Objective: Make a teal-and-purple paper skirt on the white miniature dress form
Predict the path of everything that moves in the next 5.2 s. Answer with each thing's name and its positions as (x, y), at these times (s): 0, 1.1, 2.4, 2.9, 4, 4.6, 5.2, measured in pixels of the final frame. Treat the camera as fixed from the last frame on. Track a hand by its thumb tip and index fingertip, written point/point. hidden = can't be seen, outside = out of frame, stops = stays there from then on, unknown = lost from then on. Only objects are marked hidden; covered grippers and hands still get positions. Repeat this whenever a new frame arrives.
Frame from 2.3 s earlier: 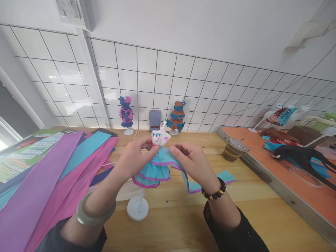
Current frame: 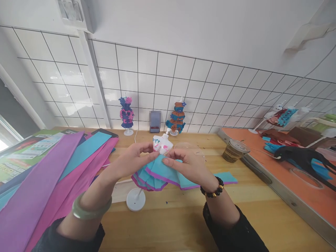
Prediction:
white miniature dress form with tiered skirt: (162, 147) (163, 148) (162, 148) (162, 148) (157, 142) (153, 139) (150, 137)
teal paper strip with purple edge: (184, 181) (171, 173) (177, 177) (177, 177) (175, 161) (158, 155) (156, 153)
left hand: (161, 154)/(165, 154) (161, 157)/(168, 149) (158, 158)/(164, 152) (160, 157)/(167, 149) (160, 149)/(160, 149) (157, 146)/(154, 149) (154, 143)/(153, 145)
right hand: (165, 159)/(164, 164) (165, 159)/(168, 166) (166, 159)/(163, 166) (164, 158)/(166, 166) (165, 158)/(165, 154) (159, 163)/(157, 171) (159, 164)/(153, 167)

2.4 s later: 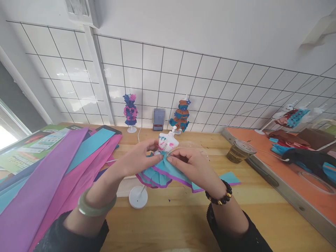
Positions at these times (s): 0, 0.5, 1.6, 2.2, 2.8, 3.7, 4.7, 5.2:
white miniature dress form with tiered skirt: (166, 146) (167, 146) (162, 140) (157, 137) (155, 134) (164, 143) (171, 146) (168, 148)
teal paper strip with purple edge: (181, 176) (182, 175) (180, 159) (162, 152) (161, 150) (183, 180) (186, 185) (188, 184)
left hand: (162, 156)/(168, 150) (164, 155)/(171, 147) (165, 146)/(165, 146) (161, 143)/(158, 146) (159, 140)/(157, 142) (167, 150)/(169, 148) (168, 152)/(168, 160) (168, 156)/(173, 152)
right hand: (170, 157)/(168, 164) (169, 156)/(170, 164) (170, 156)/(169, 152) (164, 161)/(161, 169) (164, 161)/(157, 164) (168, 155)/(168, 151) (168, 158)/(174, 163) (166, 161)/(172, 165)

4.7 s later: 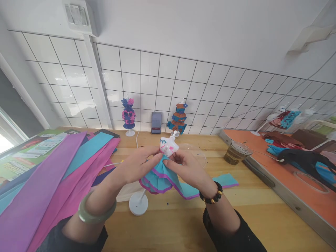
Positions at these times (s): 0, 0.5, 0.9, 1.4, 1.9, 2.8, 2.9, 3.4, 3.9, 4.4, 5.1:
white miniature dress form with tiered skirt: (167, 149) (165, 151) (164, 149) (164, 150) (163, 150) (162, 150) (162, 150) (163, 151) (166, 152) (159, 145) (153, 140)
teal paper strip with purple edge: (183, 187) (184, 186) (179, 182) (174, 179) (173, 178) (179, 182) (179, 182) (179, 182) (180, 182) (177, 162) (158, 156)
left hand: (164, 154)/(165, 162) (165, 159)/(170, 155) (163, 158)/(168, 152) (161, 157)/(168, 150) (164, 159)/(169, 151) (163, 160)/(168, 152) (163, 162)/(169, 152) (162, 161)/(168, 153) (164, 161)/(170, 154) (162, 154)/(163, 149) (157, 147)/(158, 145)
right hand: (165, 161)/(171, 166) (163, 163)/(169, 168) (165, 163)/(167, 166) (167, 160)/(164, 163) (167, 160)/(170, 167) (169, 163)/(162, 166) (169, 163)/(162, 165) (165, 162)/(164, 165) (166, 161)/(169, 166) (167, 159)/(167, 156) (163, 165)/(158, 171)

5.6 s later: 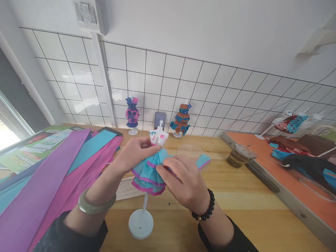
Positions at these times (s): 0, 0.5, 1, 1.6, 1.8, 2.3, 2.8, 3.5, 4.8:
white miniature dress form with tiered skirt: (158, 140) (157, 141) (154, 139) (164, 153) (165, 156) (168, 155) (169, 155) (167, 152) (167, 150)
teal paper strip with purple edge: (162, 156) (157, 160) (155, 158) (166, 179) (166, 184) (168, 181) (169, 183) (177, 181) (175, 175)
left hand: (162, 146)/(162, 146) (161, 148)/(161, 150) (159, 144)/(159, 145) (164, 164)/(168, 161) (166, 167)/(169, 167) (168, 162)/(170, 164) (170, 169)/(172, 160) (167, 163)/(171, 153) (165, 159)/(171, 148)
right hand: (167, 167)/(161, 173) (168, 166)/(161, 169) (162, 170)/(156, 174) (163, 170)/(165, 148) (162, 177)/(160, 159) (166, 170)/(164, 148) (166, 169)/(165, 145) (168, 166)/(169, 171) (169, 161)/(167, 163)

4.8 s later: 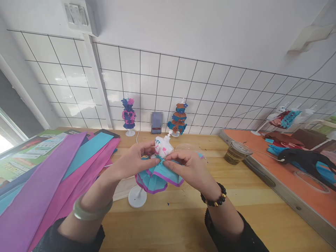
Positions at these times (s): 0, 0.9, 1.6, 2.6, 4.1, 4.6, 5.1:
white miniature dress form with tiered skirt: (163, 150) (165, 151) (167, 154) (157, 145) (156, 147) (161, 152) (162, 152)
teal paper strip with purple edge: (171, 175) (174, 176) (175, 177) (158, 163) (171, 168) (168, 177) (168, 178)
left hand: (161, 159)/(167, 148) (161, 160)/(169, 150) (164, 162)/(171, 154) (162, 154)/(163, 148) (159, 156)/(163, 146) (159, 159)/(161, 135) (164, 163)/(163, 135)
right hand: (165, 161)/(163, 164) (167, 163)/(165, 167) (165, 165)/(176, 168) (167, 165)/(158, 170) (170, 161)/(167, 164) (163, 163)/(164, 164) (166, 164)/(169, 169)

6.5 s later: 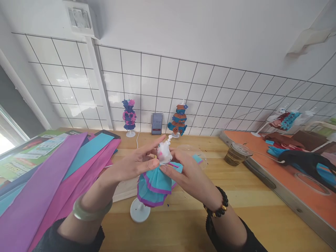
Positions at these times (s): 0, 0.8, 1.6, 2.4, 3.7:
left hand: (160, 160)/(165, 137) (159, 168)/(163, 137) (157, 167)/(163, 135) (158, 166)/(162, 135) (162, 164)/(164, 136)
right hand: (163, 167)/(163, 164) (165, 172)/(163, 165) (165, 172)/(165, 177) (164, 171)/(158, 175) (164, 166)/(166, 169)

